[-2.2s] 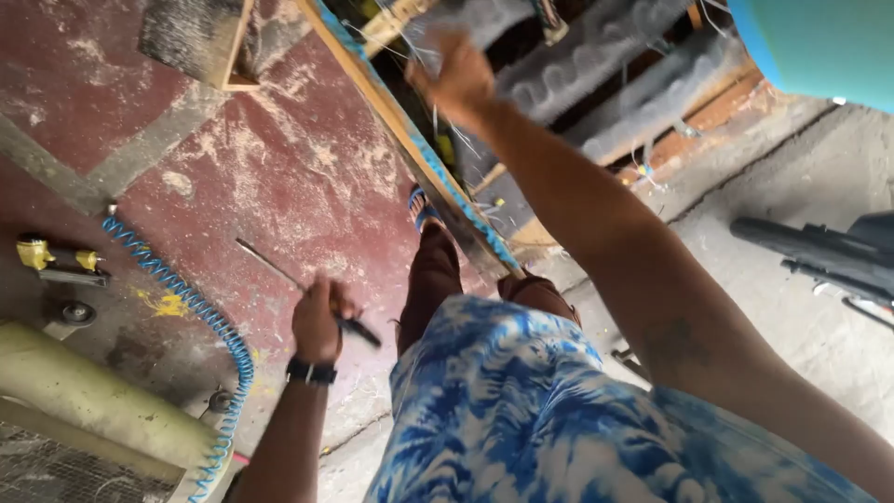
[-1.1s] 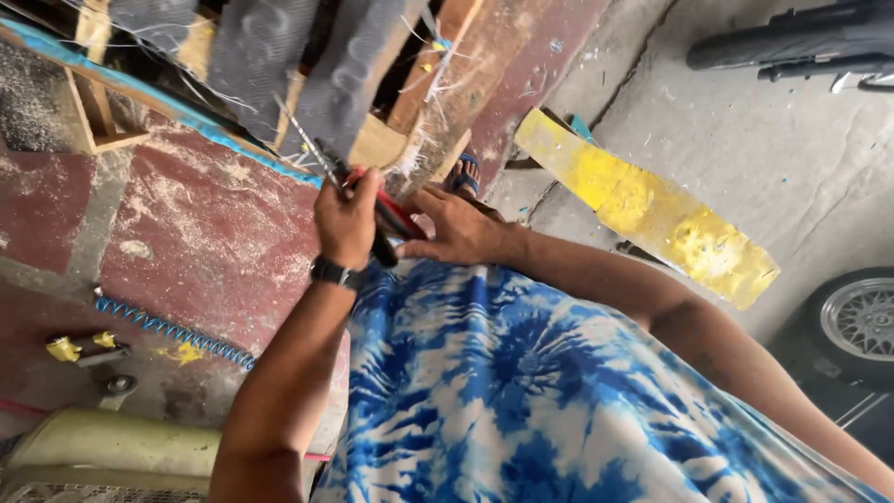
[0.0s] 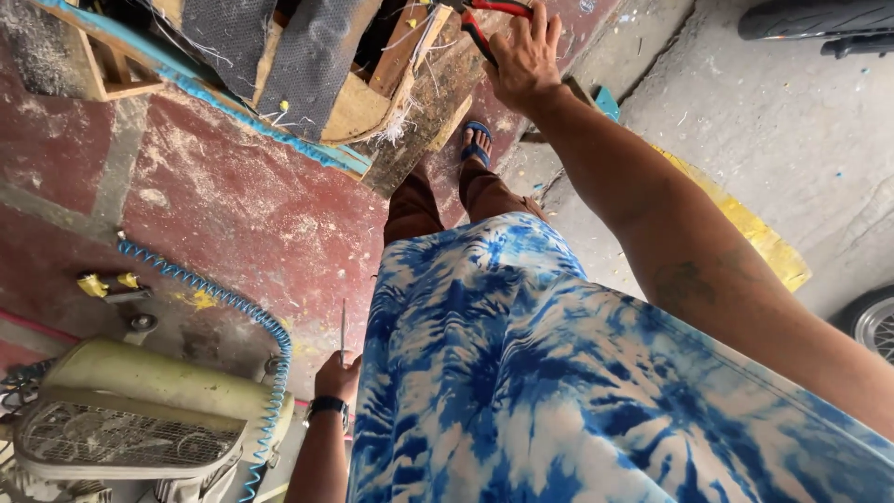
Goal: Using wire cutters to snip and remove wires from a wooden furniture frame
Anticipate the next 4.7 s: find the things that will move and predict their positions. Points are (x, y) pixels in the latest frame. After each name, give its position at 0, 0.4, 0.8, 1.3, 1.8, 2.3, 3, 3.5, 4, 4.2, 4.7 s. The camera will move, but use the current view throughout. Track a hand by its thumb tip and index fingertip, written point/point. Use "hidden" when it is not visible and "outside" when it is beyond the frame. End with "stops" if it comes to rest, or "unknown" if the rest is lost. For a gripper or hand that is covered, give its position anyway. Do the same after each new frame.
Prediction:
black-handled screwdriver: (342, 352) (331, 326) (337, 317) (345, 322) (338, 306) (349, 311) (289, 252) (253, 132) (264, 121) stops
red and black wire cutters: (482, 20) (484, 19) (466, 9) (465, 45) outside outside (509, 61) (443, 52) (440, 67) (434, 92) (464, 51)
left hand: (362, 354)/(348, 357) (352, 328)/(340, 328) (360, 321)/(348, 322) (366, 328)/(357, 329) (359, 312)/(350, 314) (369, 319)/(363, 322) (311, 264)/(306, 263) (257, 151)/(251, 122) (254, 137)/(258, 112) (247, 137)/(252, 111) (255, 134)/(251, 112)
right hand: (484, 65)/(494, 45) (487, 60)/(491, 53) (467, 56)/(478, 55) (470, 82)/(474, 89) (520, 32)/(506, 20) (517, 37)/(512, 27) (492, 96)/(498, 105) (417, 89)/(439, 96) (425, 83)/(427, 96) (453, 91)/(430, 101) (443, 99)/(468, 102)

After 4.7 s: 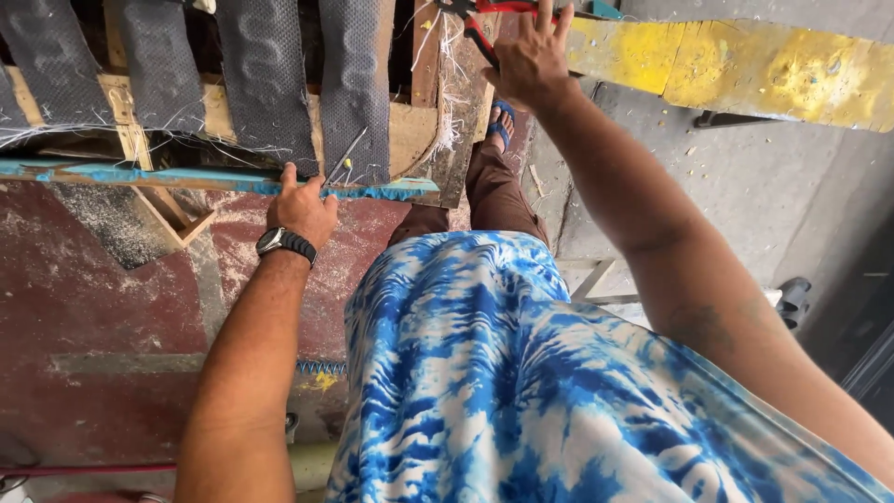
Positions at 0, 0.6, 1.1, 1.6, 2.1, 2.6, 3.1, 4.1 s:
black-handled screwdriver: (330, 177) (331, 175) (328, 173) (331, 170) (332, 175) (388, 104) (423, 20) outside
red and black wire cutters: (482, 17) (479, 23) (473, 39) (462, 33) (485, 44) (498, 83) (536, 157) outside
left hand: (333, 197)/(319, 180) (337, 193)/(321, 180) (331, 190)/(318, 178) (334, 187)/(319, 182) (335, 194)/(323, 181) (402, 133)/(385, 133) (436, 37)/(423, 39) (411, 8)/outside
right hand: (481, 74)/(505, 64) (496, 57)/(520, 54) (491, 24)/(481, 55) (448, 80)/(469, 87) (475, 41)/(478, 35) (493, 123)/(510, 124) (531, 173)/(541, 185) (547, 21)/(546, 43)

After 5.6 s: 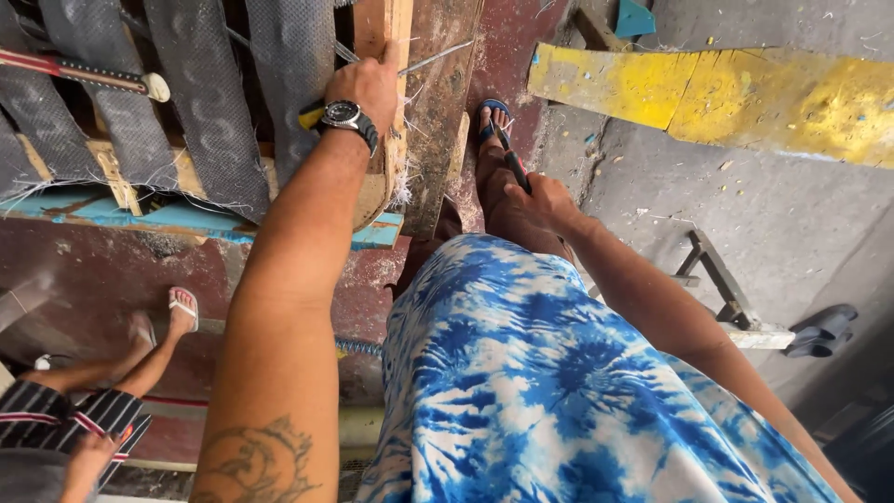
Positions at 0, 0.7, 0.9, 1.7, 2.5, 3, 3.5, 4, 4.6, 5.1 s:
black-handled screwdriver: (391, 77) (305, 60) (347, 65) (288, 170) stops
red and black wire cutters: (511, 159) (515, 128) (457, 125) (406, 132) (393, 138) (420, 107) (393, 151) (429, 84) (421, 74) (385, 146)
left hand: (381, 80)/(390, 40) (343, 77)/(334, 76) (358, 82)/(355, 96) (316, 195)/(299, 197) stops
right hand: (507, 185)/(525, 198) (509, 164)/(521, 169) (457, 172)/(476, 163) (393, 167)/(411, 175) (383, 161)/(389, 172) (423, 147)/(440, 131) (419, 152)/(410, 178) (445, 121)/(469, 114) (435, 113)/(461, 109) (404, 170)/(413, 165)

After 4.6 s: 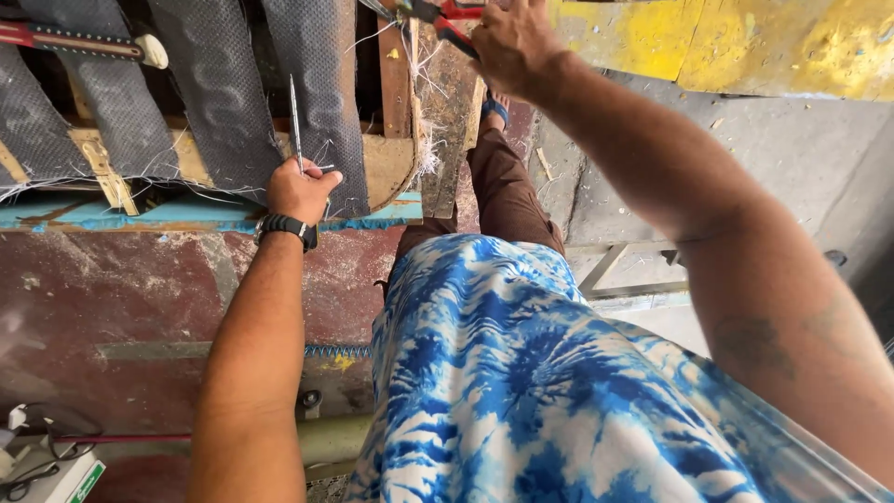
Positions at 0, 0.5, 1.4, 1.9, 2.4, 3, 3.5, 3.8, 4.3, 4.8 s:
red and black wire cutters: (451, 21) (418, 105) outside outside outside outside outside outside outside outside
right hand: (468, 64)/(494, 59) (442, 129)/(448, 125) (445, 29)/(457, 9) (455, 0)/(458, 9) outside outside/(449, 4) outside outside outside outside

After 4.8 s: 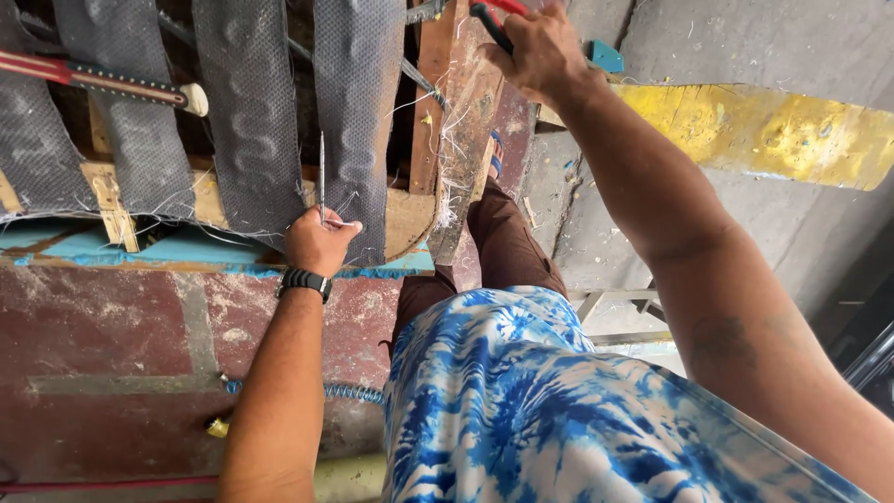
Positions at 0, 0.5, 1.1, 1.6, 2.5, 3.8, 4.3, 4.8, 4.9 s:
black-handled screwdriver: (321, 203) (321, 199) (316, 203) (314, 202) (315, 205) (377, 146) (325, 198) stops
red and black wire cutters: (493, 17) (486, 44) outside outside outside (542, 159) (511, 7) stops
left hand: (359, 226)/(340, 229) (359, 223)/(340, 227) (354, 226)/(337, 229) (354, 224)/(335, 227) (355, 227)/(336, 229) (408, 173)/(390, 170) (351, 210)/(341, 227) stops
right hand: (481, 49)/(509, 48) (518, 20)/(514, 70) (481, 33)/(513, 38) outside/(542, 1) (489, 35)/(495, 5) (545, 207)/(539, 157) (545, 26)/outside (538, 37)/outside (520, 42)/outside

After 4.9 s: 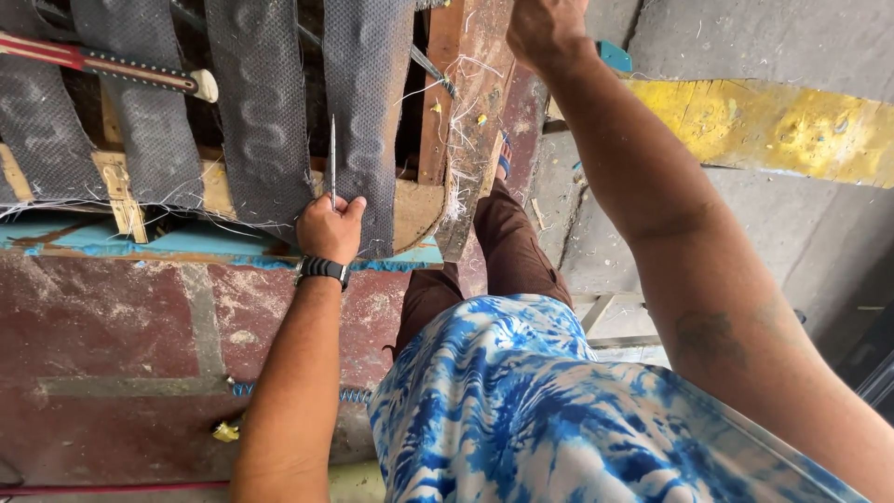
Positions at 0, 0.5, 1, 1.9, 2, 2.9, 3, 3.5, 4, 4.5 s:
red and black wire cutters: outside outside hidden hidden hidden (523, 5) (507, 7) outside outside outside
right hand: (530, 24)/outside (507, 14)/outside outside unknown

